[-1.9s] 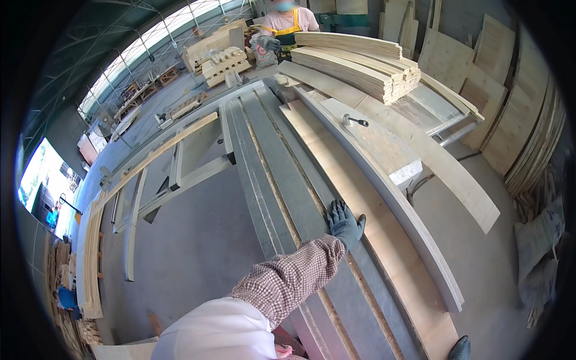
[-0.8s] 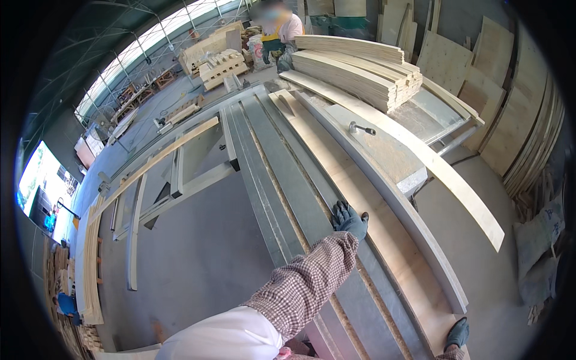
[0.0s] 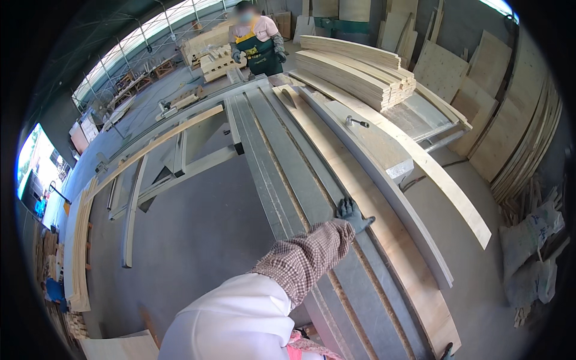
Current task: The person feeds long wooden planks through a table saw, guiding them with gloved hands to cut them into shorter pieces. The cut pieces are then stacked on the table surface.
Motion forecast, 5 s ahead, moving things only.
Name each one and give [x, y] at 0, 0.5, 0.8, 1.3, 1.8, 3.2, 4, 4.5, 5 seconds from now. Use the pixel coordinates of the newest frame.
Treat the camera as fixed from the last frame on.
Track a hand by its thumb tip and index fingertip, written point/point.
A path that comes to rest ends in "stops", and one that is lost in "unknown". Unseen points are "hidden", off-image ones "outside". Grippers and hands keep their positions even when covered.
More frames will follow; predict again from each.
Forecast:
long plywood plank: [363, 187] [354, 172] [355, 169] [352, 157] [349, 155] [346, 159] [347, 158] [342, 151] [334, 145]
grooved metal sliding saw table: [306, 207] [306, 207] [306, 207] [302, 189] [300, 188] [304, 189] [307, 185] [301, 177] [296, 179]
left hand: [370, 217]/[348, 196] [362, 203]/[342, 189] [353, 200]/[344, 192] [288, 210]/[277, 213] [283, 202]/[280, 206] [274, 191]/[264, 193] [270, 183]/[262, 189] [266, 175]/[259, 182] [276, 207]/[270, 213]
right hand: [447, 333]/[444, 339] [441, 317]/[432, 328] [439, 318]/[431, 328] [429, 305]/[432, 319] [425, 301]/[431, 317] [420, 313]/[437, 321] [414, 305]/[432, 315] [414, 297]/[433, 309] [407, 280]/[428, 295]

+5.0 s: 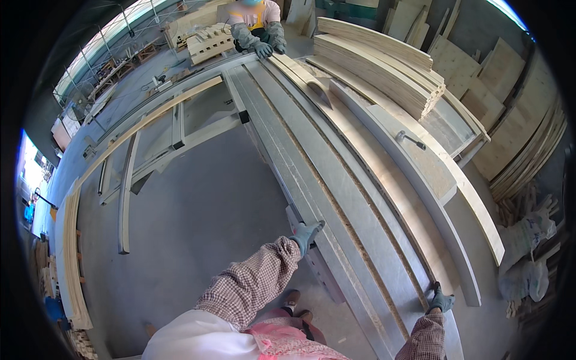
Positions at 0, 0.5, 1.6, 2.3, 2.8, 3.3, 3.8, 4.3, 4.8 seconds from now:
long plywood plank: [369, 146] [362, 140] [342, 122] [325, 107] [320, 97] [312, 90] [308, 85] [280, 47] [280, 47]
grooved metal sliding saw table: [337, 189] [334, 188] [314, 162] [298, 140] [291, 128] [286, 116] [286, 112] [282, 109] [273, 94]
left hand: [321, 222]/[307, 224] [325, 224]/[302, 221] [298, 191]/[286, 199] [273, 153]/[265, 162] [265, 133]/[258, 145] [259, 120]/[254, 131] [255, 112]/[252, 123] [254, 106]/[252, 117] [252, 106]/[248, 115]
right hand: [437, 283]/[451, 293] [430, 269]/[440, 272] [412, 228]/[420, 243] [385, 188]/[389, 199] [369, 165]/[364, 171] [353, 144]/[348, 152] [343, 129]/[340, 142] [323, 124]/[319, 129] [369, 221]/[379, 225]

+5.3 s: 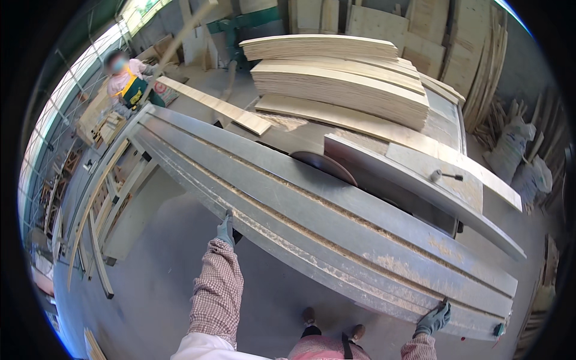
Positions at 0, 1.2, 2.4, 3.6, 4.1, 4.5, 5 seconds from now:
long plywood plank: [409, 138] [409, 138] [409, 138] [257, 78] [259, 85] [260, 92] [263, 102]
grooved metal sliding saw table: [284, 205] [285, 202] [255, 186] [209, 159] [196, 145] [197, 159] [197, 159]
left hand: [228, 210]/[230, 221] [237, 211]/[238, 222] [222, 188]/[220, 167] [222, 201]/[220, 179] [221, 179]/[217, 166] [191, 98]/[210, 97] [198, 110]/[209, 113]
right hand: [441, 308]/[448, 301] [442, 308]/[449, 301] [379, 162]/[388, 141] [315, 70]/[311, 64] unknown

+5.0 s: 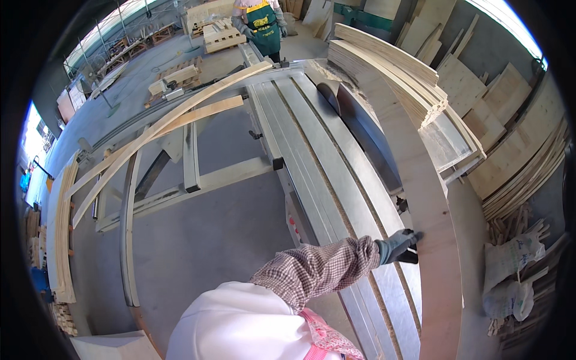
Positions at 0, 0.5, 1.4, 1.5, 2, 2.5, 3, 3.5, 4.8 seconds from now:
long plywood plank: [432, 211] [388, 266] [399, 284] [403, 277] [408, 260] [394, 246] [404, 240] [404, 228] [400, 219]
left hand: [424, 233]/[424, 238] [404, 324]/[397, 321] [391, 267]/[377, 247] [397, 265]/[385, 245] [410, 256]/[401, 236] unknown
right hand: outside outside [435, 359]/[446, 356] [439, 357]/[448, 354] [448, 345]/[447, 349] [451, 340]/[450, 342] [449, 336]/[447, 340] [448, 326]/[447, 329] [451, 324]/[445, 330]

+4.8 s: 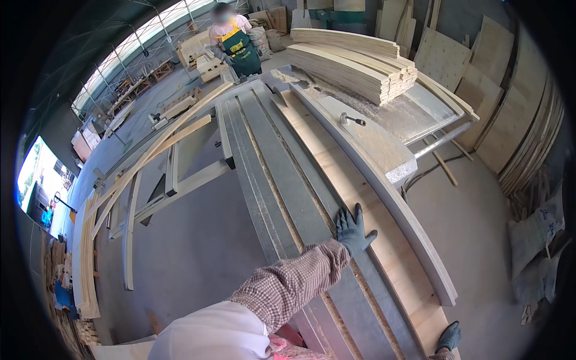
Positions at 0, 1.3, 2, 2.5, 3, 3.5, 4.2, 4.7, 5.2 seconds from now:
long plywood plank: [367, 202] [371, 213] [366, 201] [358, 195] [367, 191] [362, 181] [366, 184] [354, 176] [340, 174]
grooved metal sliding saw table: [301, 214] [301, 214] [301, 214] [301, 214] [301, 214] [278, 202] [301, 199] stops
left hand: [373, 231]/[357, 205] [360, 212]/[345, 191] [360, 206]/[340, 185] [372, 234]/[354, 210] [377, 238]/[366, 210] [300, 222]/[285, 199] unknown
right hand: [457, 321]/[452, 330] [461, 333]/[453, 340] [457, 334]/[457, 337] [458, 326]/[455, 327] [438, 341]/[432, 343] [439, 342]/[430, 347] [427, 341]/[419, 346] [429, 327]/[417, 330] [417, 308]/[406, 307]

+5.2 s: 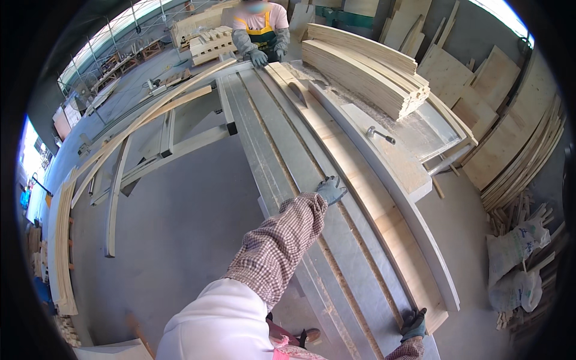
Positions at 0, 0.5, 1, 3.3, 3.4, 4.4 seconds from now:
long plywood plank: [364, 175] [359, 166] [357, 160] [314, 124] [313, 124] [300, 102]
grooved metal sliding saw table: [304, 180] [313, 194] [318, 197] [285, 166] [284, 165] [268, 135]
left hand: [345, 190]/[337, 179] [289, 242]/[275, 234] [308, 245]/[286, 238] [259, 172]/[251, 181] [258, 170]/[250, 179] [247, 147]/[243, 154]
right hand: [427, 306]/[413, 307] [422, 291]/[412, 292] [416, 275]/[405, 276] [358, 182]/[351, 183] [356, 180]/[349, 181] [336, 156]/[335, 158]

